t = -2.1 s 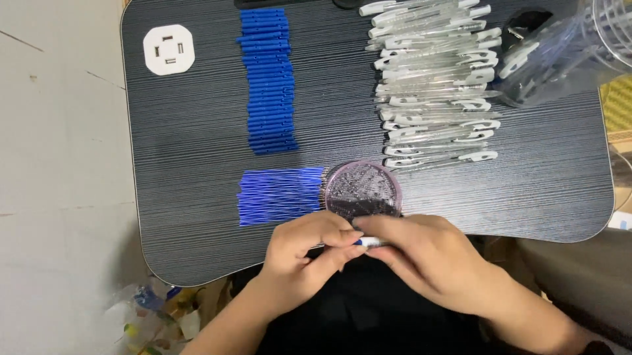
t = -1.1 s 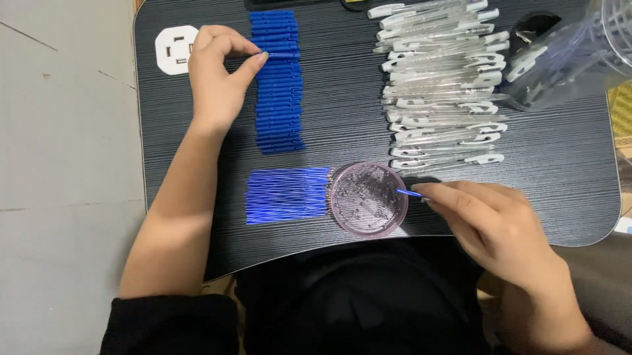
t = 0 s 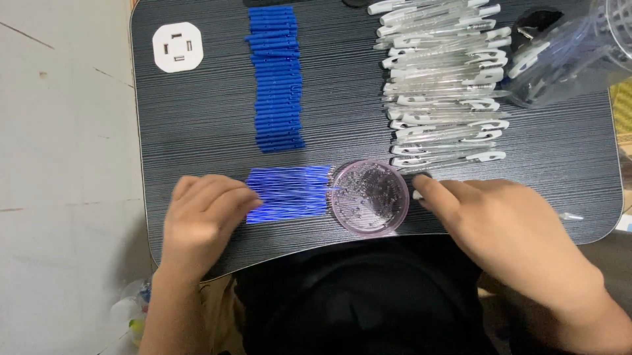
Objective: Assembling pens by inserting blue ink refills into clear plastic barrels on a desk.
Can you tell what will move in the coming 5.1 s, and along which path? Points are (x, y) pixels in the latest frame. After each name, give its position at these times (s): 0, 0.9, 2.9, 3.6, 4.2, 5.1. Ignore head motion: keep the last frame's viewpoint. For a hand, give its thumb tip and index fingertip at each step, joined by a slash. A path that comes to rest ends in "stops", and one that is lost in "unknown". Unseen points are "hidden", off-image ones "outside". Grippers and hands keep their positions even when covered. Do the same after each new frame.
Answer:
clear pen barrel with white clip: (439, 194) (572, 108) hidden hidden hidden hidden
clear pen barrel with white clip: hidden hidden (472, 242) (491, 213) (491, 173) (464, 178)
blue pen plunger: hidden hidden (405, 258) (287, 205) (271, 149) (272, 35)
blue ink refill: hidden hidden (498, 238) (383, 211) (379, 186) (368, 192)
left hand: (261, 199)/(252, 200) (248, 193)/(243, 192) (364, 277)/(366, 257) (247, 200)/(256, 205) (247, 161)/(244, 153) (258, 33)/(255, 33)
right hand: (456, 210)/(433, 196) (576, 107)/(591, 97) (546, 230)/(533, 221) (564, 218)/(548, 226) (548, 168)/(532, 169) (522, 169)/(509, 171)

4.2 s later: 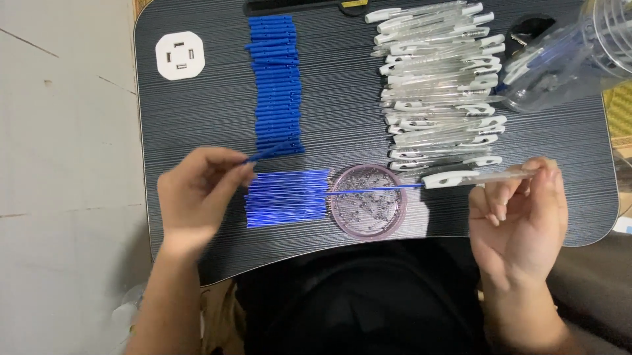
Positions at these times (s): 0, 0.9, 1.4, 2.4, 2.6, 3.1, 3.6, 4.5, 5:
clear pen barrel with white clip: (488, 177) (462, 181) (462, 181) (454, 178) (441, 182) (452, 209) (479, 170) hidden hidden
blue pen plunger: (271, 154) (271, 43) hidden hidden hidden hidden hidden hidden hidden
blue ink refill: (377, 189) (367, 196) (368, 195) (363, 191) (351, 196) (293, 196) hidden hidden hidden
left hand: (248, 166)/(244, 159) (257, 41)/(254, 41) (238, 36)/(240, 26) (315, 129)/(324, 126) (351, 213)/(353, 192) (274, 195)/(277, 190) (271, 191)/(271, 179) (254, 188)/(265, 180) (253, 188)/(261, 180)
right hand: (543, 170)/(527, 172) (518, 172)/(505, 174) (517, 171)/(504, 174) (510, 169)/(496, 173) (496, 171)/(484, 173) (489, 217)/(483, 210) (478, 164)/(468, 163) unknown

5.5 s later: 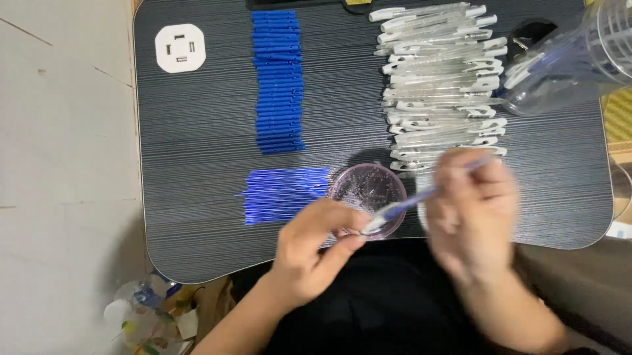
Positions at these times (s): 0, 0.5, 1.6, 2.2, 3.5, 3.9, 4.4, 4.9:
clear pen barrel with white clip: (427, 194) (424, 203) (478, 172) (469, 174) (463, 174) (464, 175) (468, 193) (478, 148)
blue pen plunger: (387, 216) (381, 226) (271, 140) (276, 65) hidden hidden hidden hidden
blue ink refill: (434, 190) (432, 199) (379, 178) (373, 184) (371, 187) (371, 186) (303, 186) hidden
left hand: (353, 230)/(362, 219) (365, 233)/(364, 230) (250, 162)/(246, 157) (257, 65)/(255, 64) (346, 91)/(312, 43) (333, 89)/(341, 91) (291, 195)/(289, 191) (274, 189)/(272, 180)
right hand: (450, 176)/(456, 174) (471, 173)/(462, 179) (527, 163)/(523, 166) (520, 162)/(515, 165) (513, 161)/(509, 165) (513, 163)/(510, 167) (491, 196)/(498, 178) (476, 139)/(477, 141)

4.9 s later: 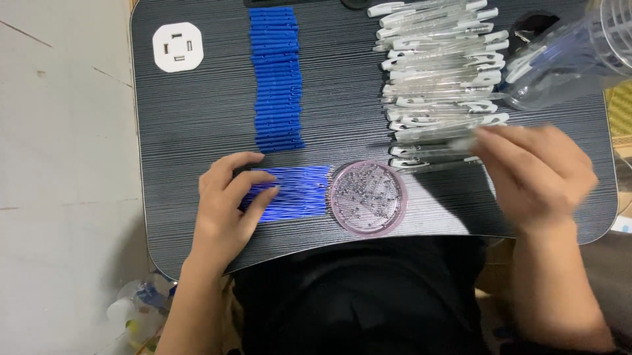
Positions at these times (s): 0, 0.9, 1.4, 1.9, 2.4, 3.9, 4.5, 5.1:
left hand: (273, 189)/(271, 179) (304, 218)/(290, 173) (296, 217)/(286, 185) (295, 216)/(283, 188) (293, 215)/(286, 185) (297, 217)/(290, 184) (297, 214)/(291, 183) (279, 200)/(283, 184)
right hand: (477, 136)/(478, 137) (363, 255)/(358, 173) (365, 247)/(347, 171) (361, 243)/(337, 175) (377, 242)/(340, 185) (367, 245)/(334, 182) (369, 244)/(335, 178) (369, 240)/(335, 180)

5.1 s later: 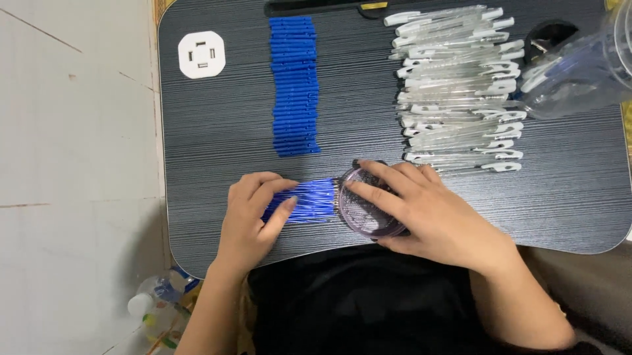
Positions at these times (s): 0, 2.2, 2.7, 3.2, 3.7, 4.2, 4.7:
clear pen barrel with white clip: hidden hidden (585, 123) (394, 247) (391, 231) hidden hidden
blue pen plunger: hidden hidden hidden (347, 248) (356, 226) (287, 150) (293, 68)
left hand: (292, 200)/(296, 184) (263, 182)/(281, 172) (231, 183)/(239, 171) (357, 247)/(362, 238) (353, 223)/(354, 226) (277, 154)/(275, 152) (277, 65)/(274, 66)

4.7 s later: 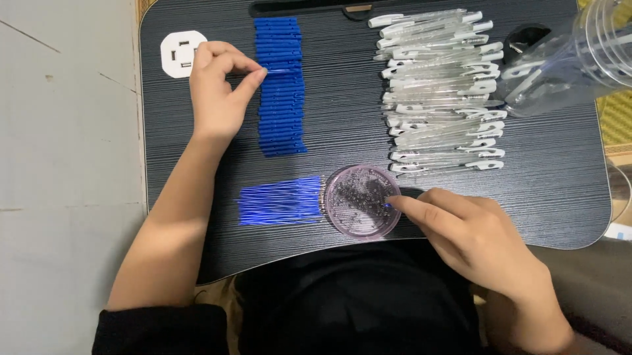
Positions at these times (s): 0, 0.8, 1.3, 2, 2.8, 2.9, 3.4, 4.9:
clear pen barrel with white clip: hidden hidden (407, 217) (442, 187) (436, 193) (434, 196) (458, 156) hidden
blue ink refill: (389, 205) (370, 220) (348, 218) (285, 199) hidden hidden hidden hidden
left hand: (263, 69)/(260, 69) (359, 222)/(357, 203) (324, 226)/(322, 223) (250, 201)/(250, 198) (247, 202)/(247, 200) (246, 202)/(246, 200) (244, 200)/(245, 198) (267, 208)/(271, 203)
right hand: (420, 218)/(395, 197) (402, 237)/(379, 211) (427, 239)/(378, 208) (444, 201)/(420, 182) (458, 208)/(428, 186) (454, 208)/(429, 191) (443, 161)/(451, 154) unknown

